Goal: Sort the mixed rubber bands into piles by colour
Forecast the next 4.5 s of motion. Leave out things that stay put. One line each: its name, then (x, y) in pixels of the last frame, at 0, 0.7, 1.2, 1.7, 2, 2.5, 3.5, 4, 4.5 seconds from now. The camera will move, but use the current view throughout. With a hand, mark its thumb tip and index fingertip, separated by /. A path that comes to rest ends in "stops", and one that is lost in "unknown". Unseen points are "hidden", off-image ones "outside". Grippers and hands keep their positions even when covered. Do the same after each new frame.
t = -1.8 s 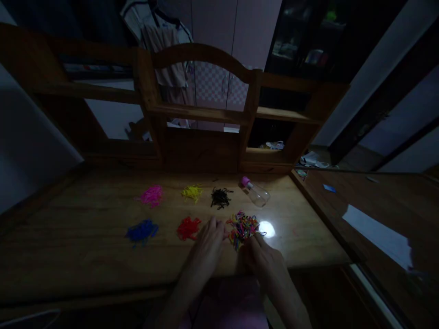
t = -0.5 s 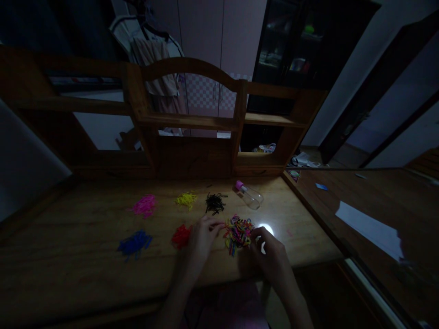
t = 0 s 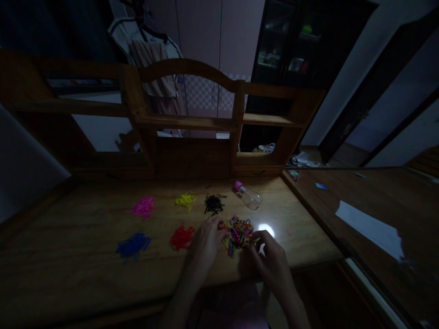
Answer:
red rubber band: (222, 225) (211, 225) (174, 235) hidden hidden hidden hidden hidden hidden
red rubber band: (250, 240) (252, 240) (192, 235) hidden hidden hidden hidden hidden hidden
red rubber band: hidden hidden hidden hidden hidden (247, 220) (193, 218) hidden hidden
left hand: (226, 233)/(224, 225) (210, 227)/(210, 231) (173, 236)/(173, 231) (212, 239)/(217, 239) (228, 246)/(232, 250) (226, 244)/(230, 249) (222, 248)/(227, 247) (225, 244)/(230, 248) (224, 245)/(229, 249)
right hand: (254, 245)/(253, 243) (257, 245)/(256, 244) (198, 237)/(192, 236) (261, 225)/(259, 220) (249, 226)/(240, 217) (253, 222)/(247, 216) (199, 220)/(193, 217) (261, 244)/(256, 242) (255, 243)/(250, 242)

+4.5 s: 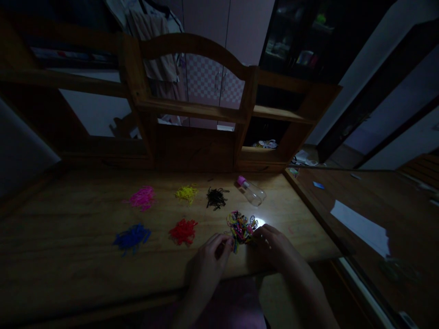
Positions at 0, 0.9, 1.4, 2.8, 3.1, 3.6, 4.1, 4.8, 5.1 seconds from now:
yellow rubber band: hidden (259, 225) (254, 225) (186, 191) hidden hidden hidden hidden hidden
left hand: (229, 241)/(233, 245) (229, 241)/(233, 245) (228, 241)/(233, 245) (227, 244)/(232, 243) (227, 241)/(231, 244) (230, 228)/(236, 225) (229, 221)/(232, 218) (229, 230)/(237, 235) (227, 219)/(234, 220)
right hand: (258, 240)/(253, 238) (262, 233)/(262, 228) (259, 223)/(257, 222) (189, 190)/(187, 189) (206, 184)/(203, 184) (271, 220)/(266, 220) (271, 222)/(265, 224) stops

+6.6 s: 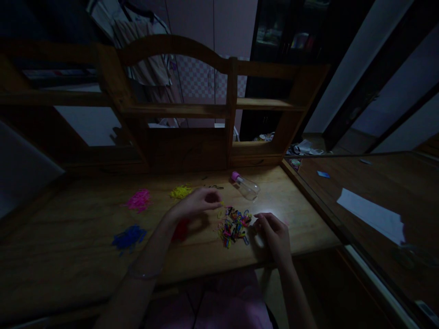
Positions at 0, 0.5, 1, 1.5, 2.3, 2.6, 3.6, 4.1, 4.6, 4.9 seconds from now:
yellow rubber band: (222, 200) (180, 187) hidden hidden hidden hidden hidden hidden hidden hidden
yellow rubber band: hidden hidden hidden hidden (217, 235) (198, 214) hidden hidden hidden hidden
blue rubber band: hidden hidden hidden hidden hidden (216, 232) (216, 229) (190, 231) (129, 230) hidden
left hand: (222, 206)/(220, 204) (180, 190)/(181, 185) (219, 213)/(222, 213) (214, 238)/(218, 238) (213, 236)/(216, 236) (193, 217)/(196, 215) (215, 232)/(215, 232) (186, 237)/(190, 231) (130, 231)/(128, 226) (139, 240)/(140, 233)
right hand: (261, 217)/(256, 219) (261, 217)/(256, 217) (260, 217)/(256, 219) (260, 216)/(255, 218) (260, 217)/(255, 219) (260, 217)/(255, 219) (259, 217)/(255, 219) (260, 217)/(256, 219) (221, 231)/(219, 219) (220, 226)/(219, 221)

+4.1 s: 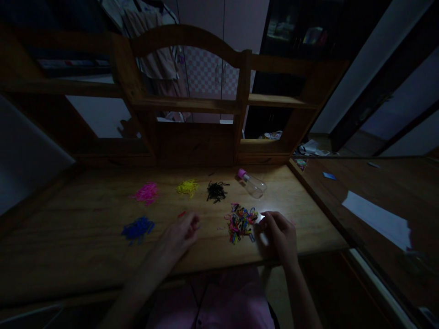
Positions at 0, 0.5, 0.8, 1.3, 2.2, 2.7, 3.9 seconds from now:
blue rubber band: (198, 226) (139, 222) hidden hidden hidden hidden hidden
left hand: (194, 232)/(198, 226) (140, 223)/(138, 218) (149, 232)/(150, 225) (175, 245)/(180, 238) (187, 244)/(191, 239) stops
right hand: (268, 215)/(263, 217) (228, 227)/(227, 216) (227, 223)/(226, 217) (233, 213)/(228, 213) (239, 227)/(228, 230) (239, 210)/(236, 210) (231, 216)/(228, 216)

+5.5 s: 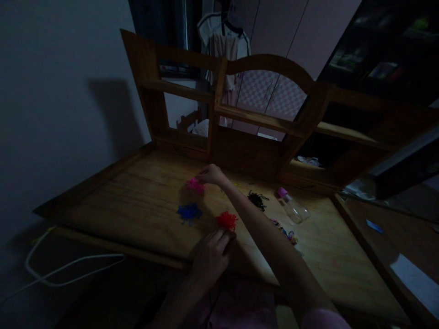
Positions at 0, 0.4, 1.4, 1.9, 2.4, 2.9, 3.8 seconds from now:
left hand: (231, 241)/(233, 240) (233, 241)/(238, 239) (198, 182)/(197, 180) (205, 185)/(205, 185) (204, 179)/(205, 177) (207, 181)/(207, 181) (205, 174)/(205, 174)
right hand: (198, 179)/(197, 179) (219, 176)/(214, 171) (332, 261)/(326, 255) (331, 256)/(326, 250) stops

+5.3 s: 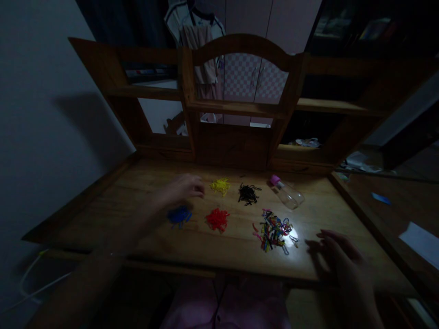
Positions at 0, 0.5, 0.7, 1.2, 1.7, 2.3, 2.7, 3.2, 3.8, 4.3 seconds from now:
red rubber band: (203, 192) (215, 210) hidden hidden hidden hidden hidden hidden hidden hidden
red rubber band: (254, 227) (254, 227) (254, 227) (254, 227) (253, 222) (221, 216) hidden hidden hidden hidden
pink rubber band: hidden (257, 234) (257, 234) (257, 234) (257, 234) (257, 234) (257, 234) (260, 226) stops
yellow rubber band: hidden hidden hidden hidden hidden hidden (276, 242) (300, 246) (285, 240) (287, 236)
left hand: (203, 196)/(202, 196) (216, 212)/(214, 213) (216, 207)/(213, 207) (257, 245)/(266, 249) (253, 228)/(257, 231) (222, 216)/(223, 215) (257, 229)/(263, 227) (262, 229)/(264, 232) (258, 227)/(264, 225) (262, 226)/(267, 226)
right hand: (326, 240)/(324, 234) (326, 238)/(324, 234) (327, 238)/(324, 233) (327, 238)/(324, 233) (327, 238)/(322, 233) (275, 254)/(272, 249) (278, 250)/(275, 249) (306, 255)/(303, 249) (291, 247)/(285, 244) (292, 244)/(285, 237)

